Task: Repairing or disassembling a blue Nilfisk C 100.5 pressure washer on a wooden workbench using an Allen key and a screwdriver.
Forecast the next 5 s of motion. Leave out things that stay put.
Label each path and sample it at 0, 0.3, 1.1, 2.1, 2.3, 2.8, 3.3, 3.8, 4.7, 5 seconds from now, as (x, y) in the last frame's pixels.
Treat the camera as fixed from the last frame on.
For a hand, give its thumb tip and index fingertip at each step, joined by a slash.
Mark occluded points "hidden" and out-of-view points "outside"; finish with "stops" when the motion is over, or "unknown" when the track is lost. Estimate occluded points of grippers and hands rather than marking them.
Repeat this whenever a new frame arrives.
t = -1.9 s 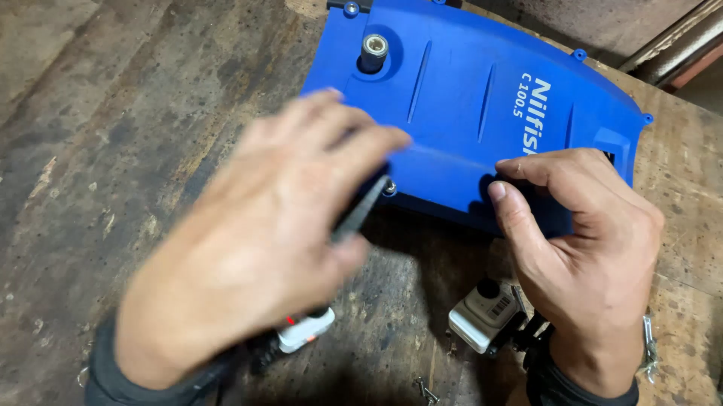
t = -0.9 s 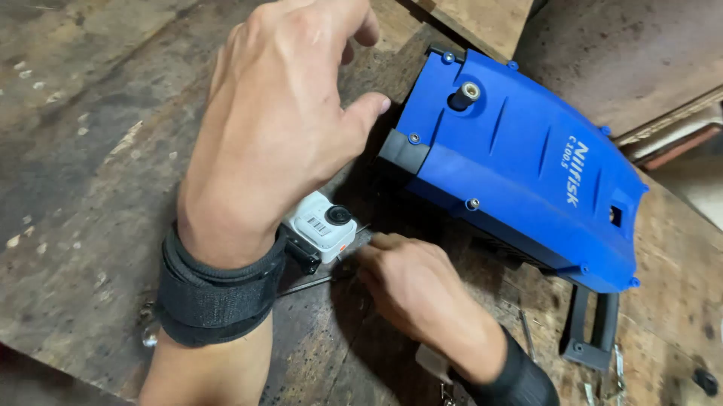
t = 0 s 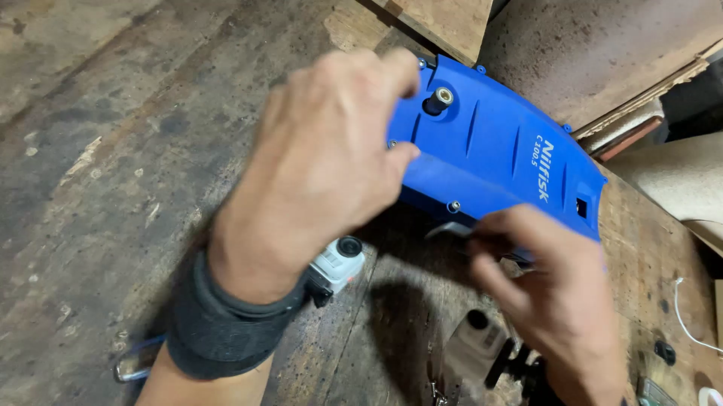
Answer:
silver Allen key: (450, 229) (492, 197) (486, 202) (492, 211) (494, 213) (491, 216) (483, 221) (464, 222) (470, 170) (515, 187)
left hand: (407, 137)/(399, 97) (456, 180)/(463, 168) (467, 199)/(467, 189) (472, 205)/(471, 194) (468, 206)/(469, 196) (464, 207)/(464, 196) (461, 208)/(465, 196) (473, 228)/(446, 205) (475, 180)/(479, 159) (488, 194)/(527, 171)
right hand: (473, 256)/(476, 235) (514, 215)/(522, 210) (499, 212)/(513, 208) (509, 236)/(519, 216) (517, 235)/(524, 219) (512, 256)/(520, 229) (494, 266)/(504, 238) (445, 263)/(491, 195) (454, 243)/(498, 189) (477, 236)/(530, 177)

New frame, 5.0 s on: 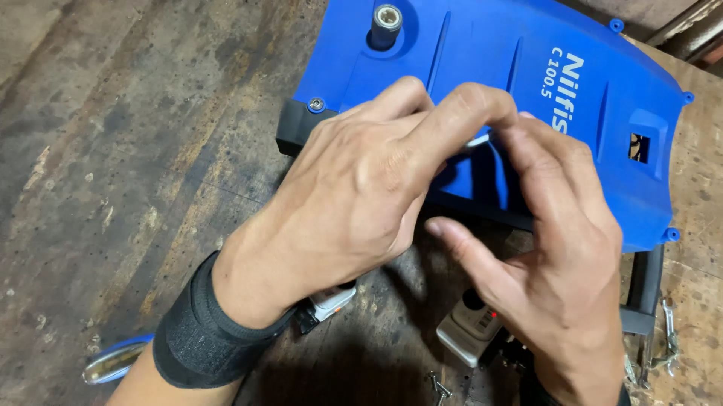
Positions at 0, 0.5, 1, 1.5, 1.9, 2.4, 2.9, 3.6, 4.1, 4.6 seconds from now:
silver Allen key: (474, 142) (457, 204) (401, 237) (387, 143) (458, 100) (476, 201) (435, 221) (392, 129) (381, 120) (356, 89)
left hand: (432, 160)/(485, 114) (456, 240)/(445, 178) (417, 263)/(402, 227) (361, 123)/(358, 118) (447, 160)/(465, 106) (480, 245)/(496, 171) (452, 258)/(425, 152) (370, 104)/(360, 96) (401, 121)/(352, 116) (361, 95)/(342, 105)
right hand: (438, 218)/(506, 119) (485, 232)/(497, 210) (439, 255)/(490, 178) (444, 234)/(496, 178) (446, 227)/(515, 136) (487, 253)/(497, 198) (484, 252)/(488, 173) (481, 230)/(498, 159) (472, 223)/(494, 159) (461, 220)/(486, 167)

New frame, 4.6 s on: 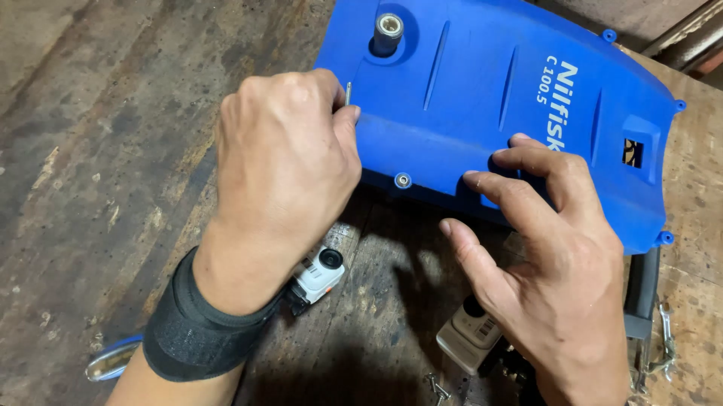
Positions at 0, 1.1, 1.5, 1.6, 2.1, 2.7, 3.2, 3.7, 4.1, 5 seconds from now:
silver Allen key: (348, 97) (373, 173) (379, 182) (377, 181) (379, 159) (377, 173) (389, 161) stops
left hand: (353, 103)/(335, 113) (365, 178)/(334, 182) (359, 189)/(337, 190) (356, 188)/(346, 186) (348, 164)/(368, 147) (340, 172)/(363, 158) (342, 150)/(370, 143) (340, 142)/(367, 145) (343, 144)/(366, 144) (343, 142)/(377, 136)

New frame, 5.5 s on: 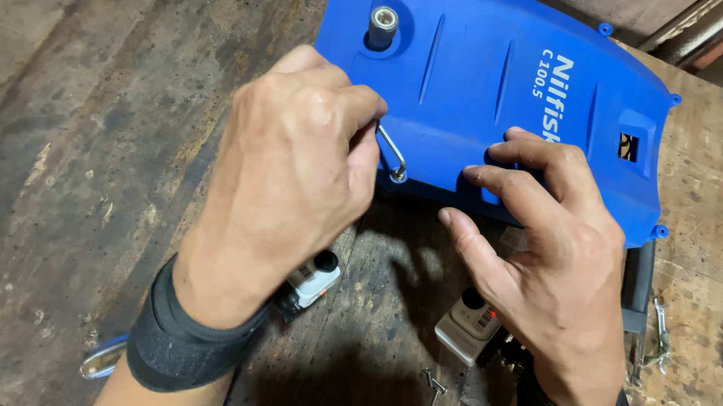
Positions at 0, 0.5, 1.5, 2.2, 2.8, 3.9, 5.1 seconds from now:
silver Allen key: (390, 142) (416, 96) (441, 196) (441, 220) (406, 216) (372, 168) (375, 134)
left hand: (379, 125)/(372, 120) (418, 157)/(442, 107) (369, 184)/(407, 131) (378, 185)/(398, 126) (446, 270)/(416, 103) (353, 184)/(351, 83) (364, 109)/(320, 78)
right hand: (449, 214)/(473, 171) (448, 214)/(474, 169) (495, 226)/(483, 202) (472, 255)/(500, 189) (430, 254)/(504, 154) (441, 212)/(493, 164) (442, 200)/(489, 170)

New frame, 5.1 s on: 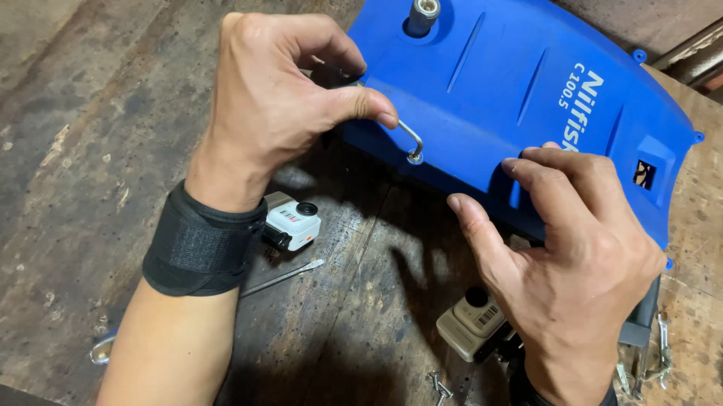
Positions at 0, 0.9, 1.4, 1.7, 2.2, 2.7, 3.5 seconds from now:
silver Allen key: (402, 126) (399, 123) (417, 131) (428, 142) (441, 141) (437, 151) (415, 148)
silver housing screw: (415, 158) (417, 167) (422, 175) (431, 187) (437, 185) (430, 193) (430, 206)
left hand: (395, 101)/(354, 67) (368, 86)/(353, 75) (400, 78)/(344, 74) (406, 93)/(330, 93) (427, 96)/(336, 101) (417, 105)/(340, 96) (392, 115)/(343, 97)
right hand: (463, 196)/(513, 168) (468, 192)/(518, 167) (465, 191)/(520, 169) (460, 191)/(529, 173) (457, 190)/(534, 161) (458, 227)/(437, 84) (453, 220)/(417, 146)

